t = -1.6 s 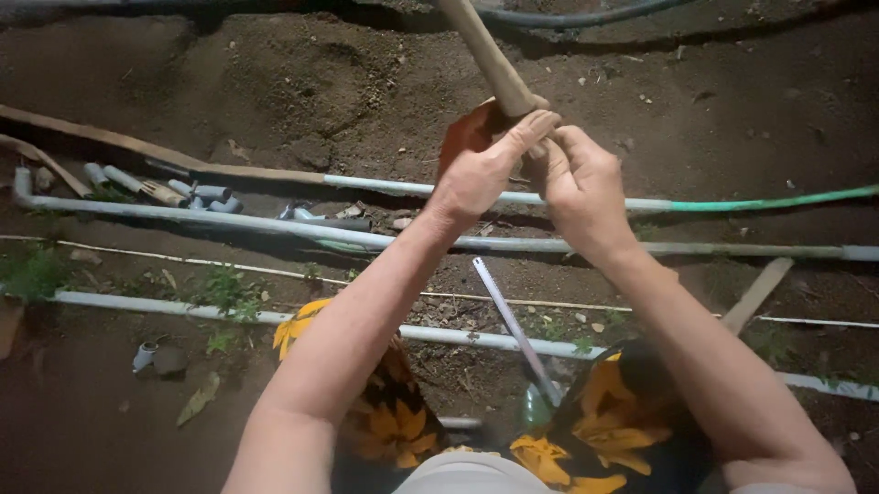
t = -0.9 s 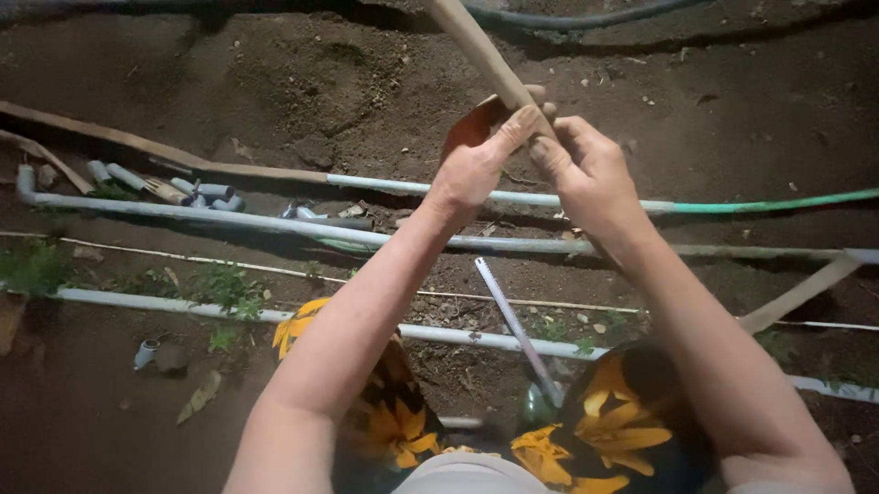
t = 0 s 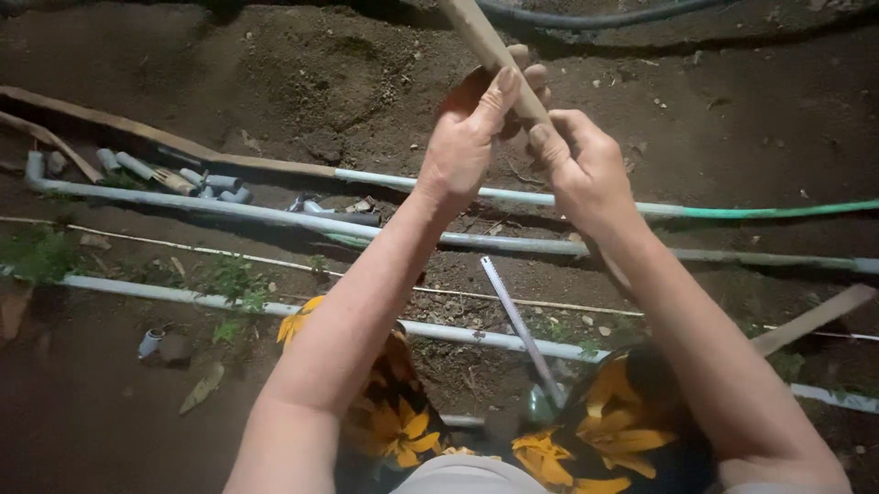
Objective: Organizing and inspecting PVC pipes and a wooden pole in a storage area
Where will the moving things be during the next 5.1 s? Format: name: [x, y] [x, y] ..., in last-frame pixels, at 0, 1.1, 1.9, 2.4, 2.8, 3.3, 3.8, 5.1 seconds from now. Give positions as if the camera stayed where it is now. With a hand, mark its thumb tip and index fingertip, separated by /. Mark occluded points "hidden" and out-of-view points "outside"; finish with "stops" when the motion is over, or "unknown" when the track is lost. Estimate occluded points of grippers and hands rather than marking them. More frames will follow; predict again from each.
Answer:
long bent tan flattened tube: [538, 121] [521, 108] [528, 96] [552, 212] [553, 233] [528, 229] [524, 171] [518, 181]
left hand: [508, 73]/[527, 53] [470, 48]/[497, 29] [486, 43]/[507, 25] [435, 21]/[486, 12] [446, 27]/[494, 31] [316, 13]/[361, 13] [484, 68]/[528, 69] [501, 80]/[515, 116]
right hand: [536, 128]/[529, 129] [505, 105]/[500, 100] [513, 100]/[505, 99] [495, 114]/[494, 118] [496, 129]/[494, 130] [516, 199]/[513, 158] [512, 190]/[510, 166] [510, 202]/[513, 188]

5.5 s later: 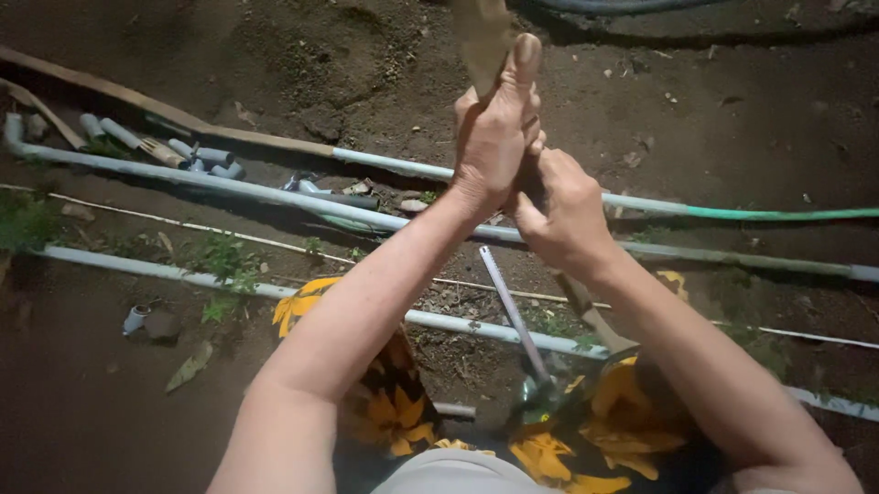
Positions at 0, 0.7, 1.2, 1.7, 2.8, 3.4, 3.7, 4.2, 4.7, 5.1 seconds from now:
long bent tan flattened tube: [530, 181] [502, 178] [517, 180] [532, 191] [519, 185] [531, 212] [532, 218] [512, 182] [514, 180] [526, 217]
left hand: [529, 52]/[526, 111] outside/[444, 42] [521, 58]/[531, 71] [560, 81]/[552, 106] [517, 31]/[530, 60] [585, 82]/[568, 110] [593, 87]/[579, 102] [518, 34]/[518, 55] [496, 36]/[509, 31] [557, 84]/[551, 100]
right hand: [521, 192]/[528, 180] [502, 205]/[511, 164] [502, 201]/[513, 167] [531, 200]/[525, 164] [520, 214]/[518, 179] [526, 201]/[540, 187] [523, 200]/[545, 193] [517, 209]/[517, 166] [513, 204]/[509, 170] [526, 208]/[536, 184]

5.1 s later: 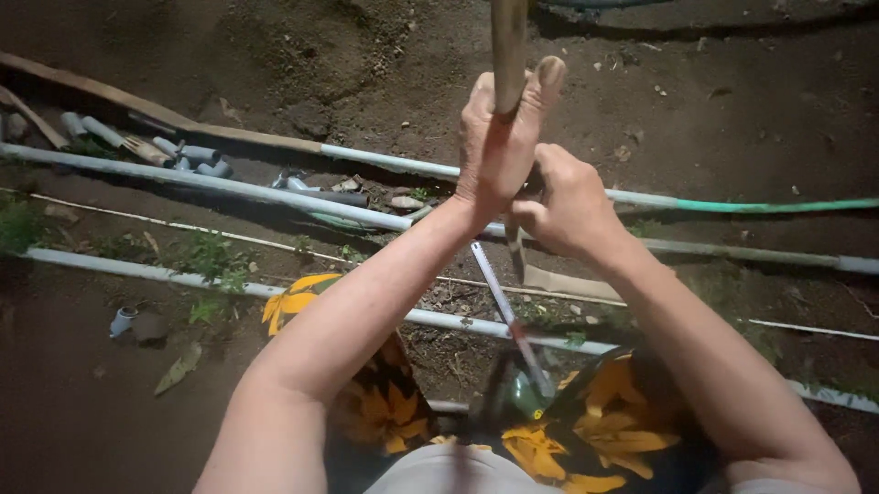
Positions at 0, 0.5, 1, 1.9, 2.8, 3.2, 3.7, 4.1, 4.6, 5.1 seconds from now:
long bent tan flattened tube: [514, 213] [522, 207] [520, 202] [515, 176] [531, 199] [513, 176] [524, 173] [519, 176] [510, 179] [508, 179]
left hand: [541, 77]/[536, 94] [558, 67]/[557, 86] [542, 61]/[550, 40] [518, 43]/[515, 82] [568, 60]/[558, 102] [496, 45]/[513, 50] [517, 56]/[514, 59] [503, 73]/[524, 79] [431, 9]/[451, 31] outside/[447, 36]
right hand: [514, 204]/[525, 180] [513, 195]/[532, 185] [513, 189]/[529, 178] [503, 194]/[516, 171] [509, 190]/[534, 195] [508, 199]/[529, 142] [510, 193]/[522, 161] [512, 192]/[523, 164] [512, 205]/[523, 166] [516, 205]/[530, 193]

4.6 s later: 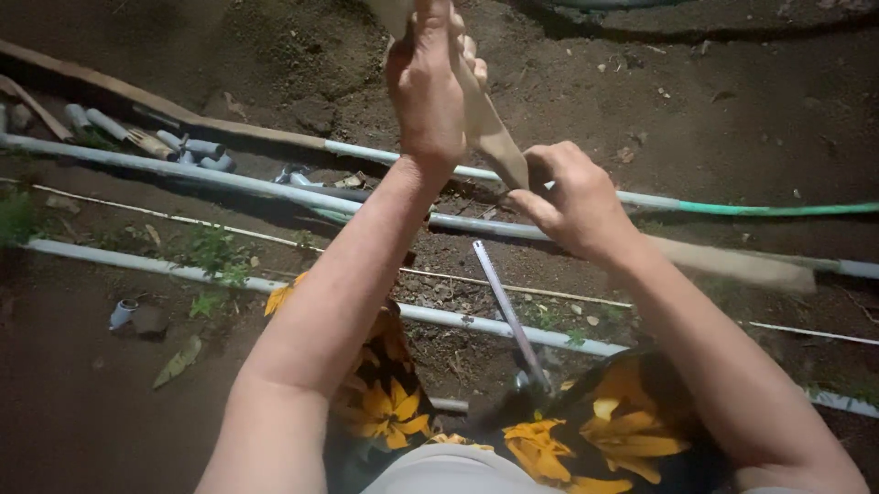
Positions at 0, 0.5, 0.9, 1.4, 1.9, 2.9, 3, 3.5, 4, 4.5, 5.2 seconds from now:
long bent tan flattened tube: [514, 170] [512, 170] [519, 167] [582, 142] [591, 143] [574, 145] [575, 143] [597, 148] [592, 138] [590, 147] [597, 138]
left hand: outside/[458, 19] outside/[455, 24] [431, 12]/[476, 29] [578, 129]/[581, 92] [586, 127]/[593, 88] [572, 133]/[592, 80] [560, 133]/[592, 87] [589, 130]/[603, 101] [580, 106]/[597, 52] [587, 124]/[599, 102] [600, 117]/[606, 108]
right hand: [515, 198]/[527, 159] [519, 197]/[534, 185] [519, 190]/[525, 169] [562, 152]/[571, 139] [566, 147]/[577, 128] [556, 155]/[568, 146] [559, 154]/[569, 147] [575, 151]/[595, 177] [581, 143]/[579, 133] [574, 142]/[576, 166] [584, 143]/[575, 144]

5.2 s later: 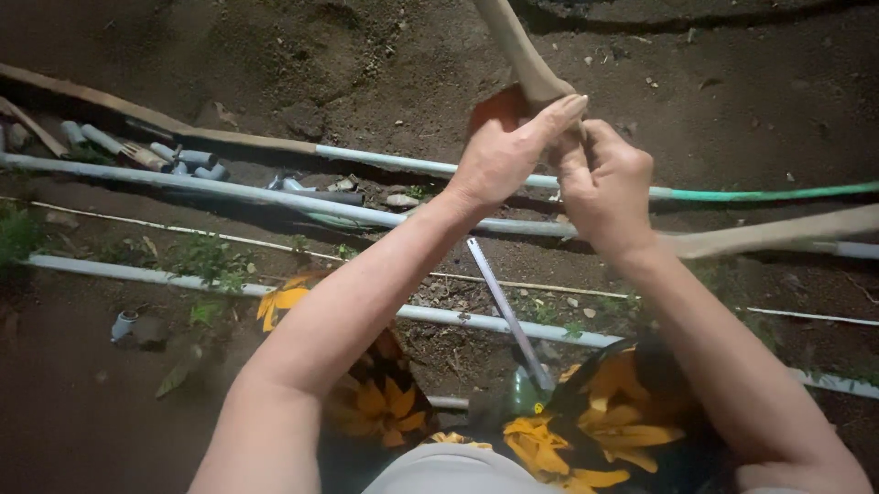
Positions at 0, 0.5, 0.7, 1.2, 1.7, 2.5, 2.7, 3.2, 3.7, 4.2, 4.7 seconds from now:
long bent tan flattened tube: [577, 132] [549, 131] [559, 130] [561, 125] [545, 133] [522, 176] [516, 164] [562, 137] [560, 124] [569, 139] [564, 126]
left hand: [576, 111]/[584, 102] [542, 94]/[555, 84] [551, 93]/[568, 91] [556, 95]/[567, 89] [538, 85]/[555, 103] [455, 15]/[480, 28] [456, 9]/[479, 17] [551, 120]/[557, 81] [551, 102]/[553, 73] [559, 136]/[561, 100] [558, 123]/[556, 95]
right hand: [565, 138]/[558, 139] [547, 138]/[535, 149] [552, 136]/[540, 148] [553, 133]/[551, 158] [535, 126]/[527, 159] [525, 174]/[509, 159] [515, 176]/[500, 160] [549, 145]/[553, 124] [545, 134]/[544, 112] [553, 150]/[561, 127] [558, 149]/[557, 118]

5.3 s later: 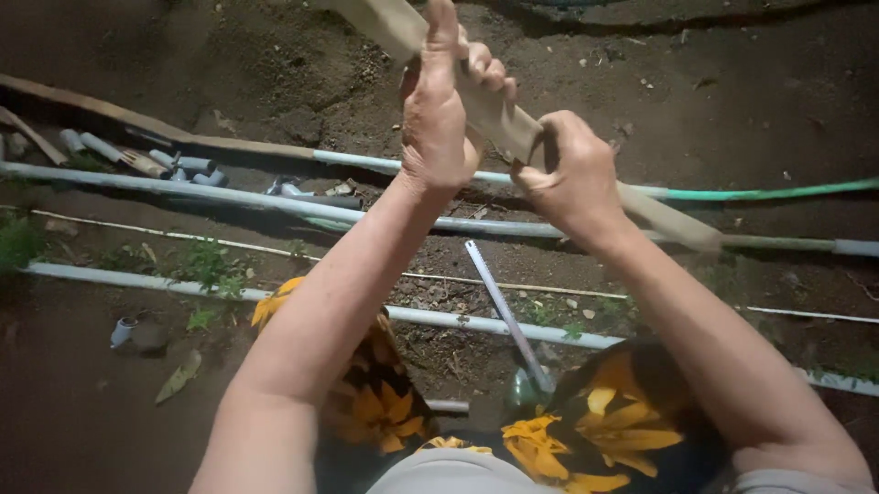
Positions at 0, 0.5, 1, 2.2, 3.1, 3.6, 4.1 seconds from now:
long bent tan flattened tube: [525, 140] [495, 150] [512, 149] [567, 140] [567, 134] [512, 143] [541, 129]
left hand: [436, 10]/[463, 41] [425, 14]/[444, 68] [494, 92]/[496, 58] [560, 132]/[559, 97] [544, 95]/[536, 67] [418, 10]/[449, 68] [454, 36]/[493, 99]
right hand: [527, 166]/[542, 149] [489, 179]/[502, 143] [506, 177]/[516, 142] [548, 152]/[560, 127] [578, 160]/[572, 145] [550, 167]/[546, 148] [569, 158]/[583, 130]

